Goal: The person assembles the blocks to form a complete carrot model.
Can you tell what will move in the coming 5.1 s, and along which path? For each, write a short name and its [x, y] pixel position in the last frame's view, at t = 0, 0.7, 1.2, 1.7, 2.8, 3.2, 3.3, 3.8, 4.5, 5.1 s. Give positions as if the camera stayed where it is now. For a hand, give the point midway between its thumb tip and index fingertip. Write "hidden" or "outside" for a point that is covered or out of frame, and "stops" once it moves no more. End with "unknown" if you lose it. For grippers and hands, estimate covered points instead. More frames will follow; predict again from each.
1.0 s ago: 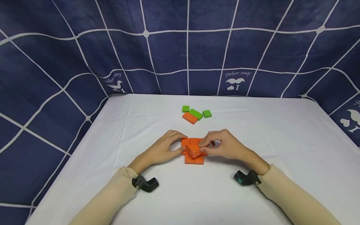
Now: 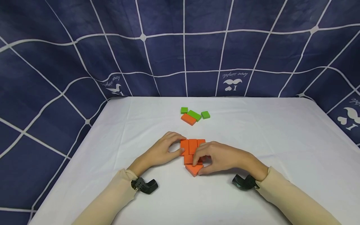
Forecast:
orange triangular block: [194, 169] [192, 176] [194, 178] [194, 178] [194, 178] [194, 178] [194, 178] [194, 179] [195, 178] [191, 177]
orange rectangular block: [188, 119] [188, 119] [188, 120] [205, 128] [194, 166] stops
right hand: [195, 175] [192, 175] [191, 129] [207, 131] [195, 168] [196, 172] [196, 174] [192, 184] [194, 183] [190, 181]

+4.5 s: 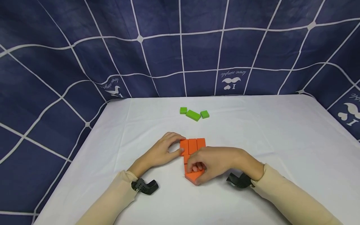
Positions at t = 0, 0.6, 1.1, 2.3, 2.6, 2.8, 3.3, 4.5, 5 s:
orange triangular block: [194, 178] [190, 176] [187, 175] [192, 176] stops
green rectangular block: [193, 115] [193, 115] [193, 115] [193, 115] [193, 115] [193, 115] [194, 116] [191, 135] [192, 135]
right hand: [193, 183] [189, 181] [187, 180] [198, 177] [197, 153] [196, 134] [198, 122] [194, 135] [199, 125]

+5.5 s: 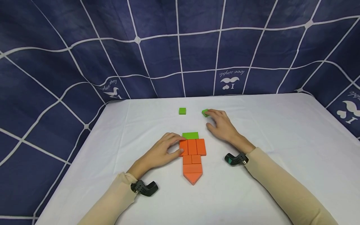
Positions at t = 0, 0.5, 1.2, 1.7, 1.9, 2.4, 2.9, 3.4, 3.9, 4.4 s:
green square block: [205, 113] [200, 124] stops
right hand: [205, 118] [199, 125] [199, 126] [199, 126] [199, 126] [199, 126] [194, 135] [187, 151] [186, 141] [198, 128]

